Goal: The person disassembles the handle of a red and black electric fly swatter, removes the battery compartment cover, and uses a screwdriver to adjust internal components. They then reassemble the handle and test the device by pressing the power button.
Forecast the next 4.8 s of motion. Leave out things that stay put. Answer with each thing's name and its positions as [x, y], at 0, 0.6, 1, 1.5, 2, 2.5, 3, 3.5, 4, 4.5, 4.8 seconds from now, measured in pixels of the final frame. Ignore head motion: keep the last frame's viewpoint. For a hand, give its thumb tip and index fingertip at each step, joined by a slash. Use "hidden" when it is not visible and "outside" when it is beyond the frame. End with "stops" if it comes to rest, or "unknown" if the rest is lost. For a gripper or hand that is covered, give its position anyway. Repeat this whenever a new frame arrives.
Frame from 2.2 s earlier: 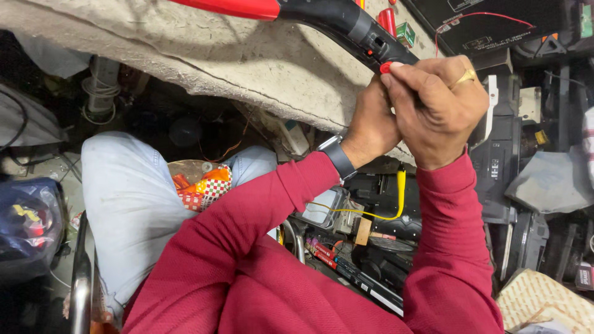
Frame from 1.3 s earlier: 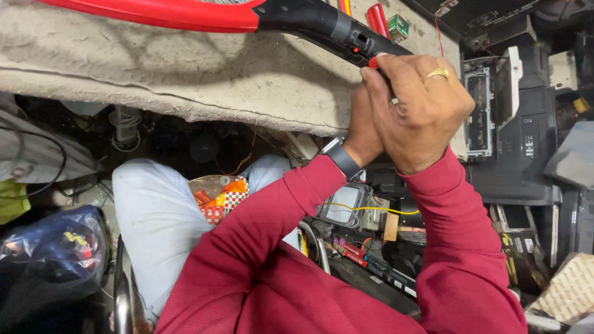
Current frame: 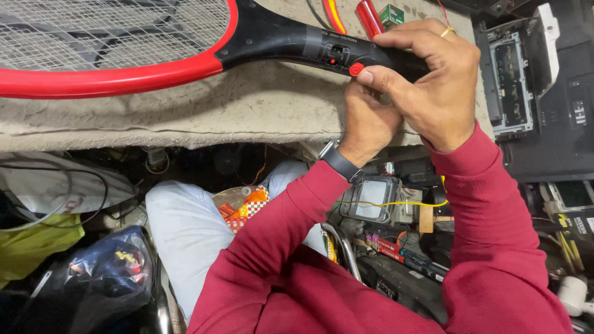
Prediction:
red and black electric fly swatter: [249, 35] [253, 32] [254, 30] [256, 32] [262, 34] [271, 36] [281, 36] [279, 36] [263, 34] [257, 32] [255, 29]
round red power button: [355, 70] [359, 65] [358, 65] [356, 65] [377, 64] [360, 62] [357, 67] [355, 65] [347, 60] [363, 59] [370, 50]
left hand: [409, 92]/[401, 80] [410, 87]/[401, 77] [403, 85]/[398, 84] [409, 84]/[402, 79] [411, 87]/[405, 80] [409, 81]/[400, 71] [408, 80]/[405, 72] [407, 77]/[402, 67] [397, 76]/[397, 80] [381, 82]/[400, 87] [371, 72]/[409, 88]
right hand: [370, 78]/[386, 45] [374, 77]/[379, 60] [372, 74]/[371, 61] [370, 79]/[372, 66] [375, 68]/[382, 52] [371, 72]/[371, 56] [367, 74]/[365, 61] [359, 75]/[360, 65] [362, 68]/[367, 60] [357, 71]/[373, 59] [365, 61]/[383, 58]

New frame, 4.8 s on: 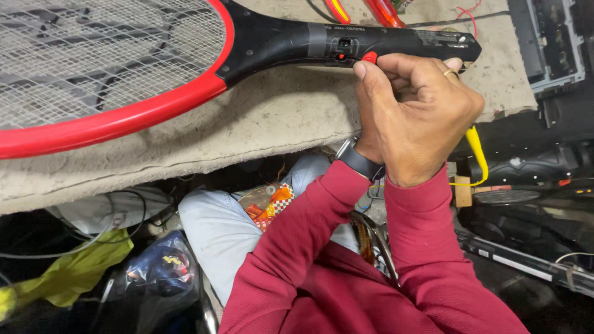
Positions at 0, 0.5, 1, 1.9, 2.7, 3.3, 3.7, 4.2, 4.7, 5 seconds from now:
red and black electric fly swatter: [249, 43] [244, 49] [254, 50] [254, 52] [261, 49] [255, 45] [250, 48] [236, 52] stops
round red power button: [369, 58] [363, 64] [362, 61] [359, 62] [358, 72] [341, 63] [340, 69] [347, 76] [338, 79] [337, 72]
left hand: [379, 65]/[423, 76] [396, 78]/[406, 86] [377, 71]/[400, 88] [376, 78]/[409, 85] [392, 89]/[411, 82] [375, 71]/[396, 87] [385, 78]/[403, 66] [408, 69]/[408, 61] [404, 63]/[385, 40] [393, 59]/[390, 50]
right hand: [365, 70]/[384, 64] [369, 84]/[374, 64] [383, 81]/[384, 69] [366, 73]/[371, 61] [366, 93]/[364, 74] [353, 82]/[352, 68] [360, 83]/[364, 70] [408, 106]/[402, 61] [407, 102]/[411, 64] [376, 92]/[373, 54]

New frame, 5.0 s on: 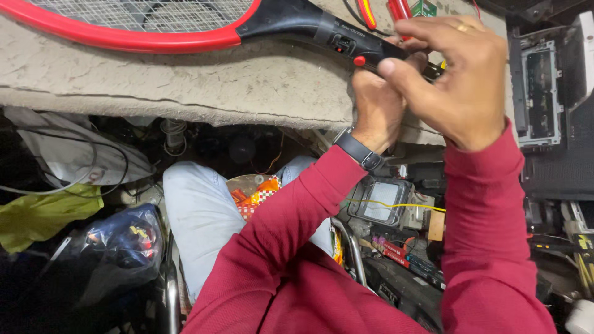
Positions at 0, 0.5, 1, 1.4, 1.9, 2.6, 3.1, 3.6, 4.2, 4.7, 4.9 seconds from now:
red and black electric fly swatter: [269, 17] [270, 18] [267, 18] [276, 11] [297, 5] [293, 26] [289, 32] [279, 44] [278, 47] [292, 42] [287, 42]
round red power button: [359, 61] [363, 60] [359, 61] [367, 57] [362, 50] [335, 71] [327, 85] [314, 94] [310, 89] [310, 96] [305, 99]
left hand: [413, 59]/[411, 51] [415, 62]/[411, 61] [409, 64]/[407, 56] [422, 77]/[413, 60] [429, 93]/[409, 66] [377, 108]/[344, 84] [348, 134]/[312, 128] [334, 143]/[305, 127] [344, 130]/[323, 102] [352, 137]/[325, 102] [350, 140]/[325, 104]
right hand: [400, 71]/[405, 34] [365, 78]/[372, 25] [354, 79]/[363, 27] [374, 70]/[380, 19] [419, 78]/[399, 53] [396, 115]/[363, 101] [356, 156]/[341, 125] [347, 166]/[338, 136] [346, 105]/[359, 96] [318, 95]/[319, 87] [318, 99]/[317, 88]

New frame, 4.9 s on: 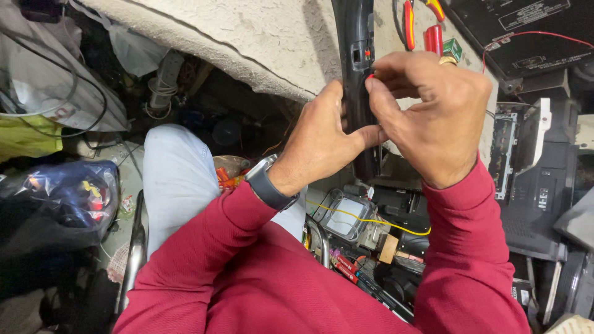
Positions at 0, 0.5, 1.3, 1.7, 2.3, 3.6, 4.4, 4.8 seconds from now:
red and black electric fly swatter: [355, 26] [356, 26] [351, 31] [350, 30] [339, 28] [344, 50] [342, 43] [383, 131]
round red power button: [370, 78] [371, 75] [366, 69] [363, 71] [358, 82] [352, 89] [352, 90] [354, 94]
left hand: [384, 132]/[366, 95] [384, 129]/[359, 92] [380, 115]/[354, 80] [375, 116]/[351, 82] [374, 120]/[352, 87] [384, 101]/[375, 88] [386, 100]/[379, 85] [384, 108]/[383, 103]
right hand: [382, 82]/[388, 70] [383, 80]/[421, 66] [379, 81]/[422, 65] [372, 80]/[420, 66] [367, 112]/[409, 90] [420, 119]/[411, 91] [393, 109]/[391, 75] [431, 162]/[394, 141]

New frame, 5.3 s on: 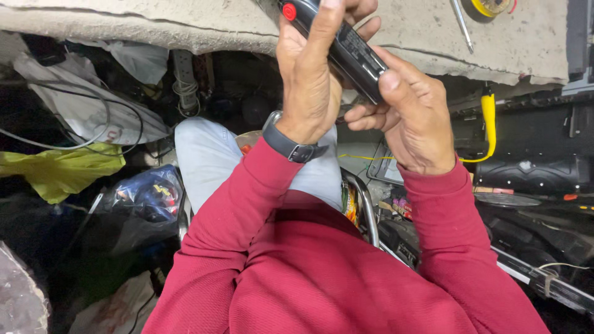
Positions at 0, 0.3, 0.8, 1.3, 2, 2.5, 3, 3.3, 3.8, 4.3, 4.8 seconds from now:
red and black electric fly swatter: [345, 46] [330, 46] outside outside outside outside outside outside outside outside outside
red-handled screwdriver: [460, 22] [460, 22] [460, 22] [460, 22] [460, 22] outside outside outside outside outside outside
round red power button: [290, 12] [281, 25] [295, 4] hidden hidden hidden hidden hidden hidden hidden hidden
left hand: [330, 17]/[332, 6] [339, 22]/[336, 1] [339, 13]/[350, 24] [377, 3]/outside [378, 20]/outside [388, 14]/outside [397, 13]/outside [396, 16]/outside [403, 17]/outside [402, 13]/outside [397, 14]/outside
right hand: [395, 81]/[373, 55] [367, 101]/[355, 76] [401, 48]/[377, 41] outside/[399, 10] [394, 29]/outside outside outside outside outside outside outside

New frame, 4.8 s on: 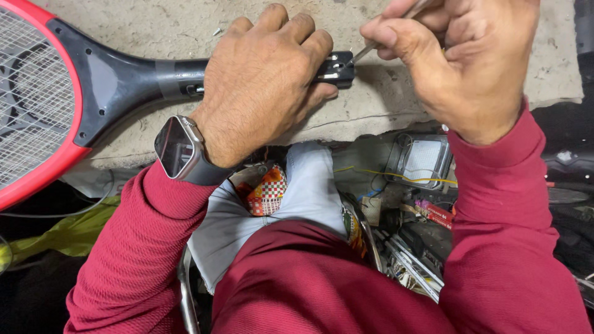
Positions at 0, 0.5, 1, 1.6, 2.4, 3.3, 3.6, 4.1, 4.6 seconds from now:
red and black electric fly swatter: [104, 82] [105, 80] [111, 79] [112, 86] [97, 92] [97, 103] [102, 98] [104, 97] [83, 112]
red-handled screwdriver: [410, 14] [411, 14] [410, 15] [362, 54] [367, 41] [329, 100] [310, 103] [350, 70] [389, 26]
left hand: [331, 96]/[319, 53] [330, 97]/[315, 53] [333, 98]/[318, 49] [324, 102]/[316, 58] [266, 108]/[249, 65] [265, 112]/[239, 68] [263, 108]/[240, 65] [264, 106]/[238, 64] [243, 114]/[244, 77]
right hand: [399, 30]/[400, 24] [380, 22]/[382, 24] [358, 40]/[371, 34] [368, 40]/[377, 35] [415, 19]/[398, 30] [340, 149]/[345, 106] [332, 161]/[332, 121] [343, 139]/[344, 95] [365, 86]/[358, 52]

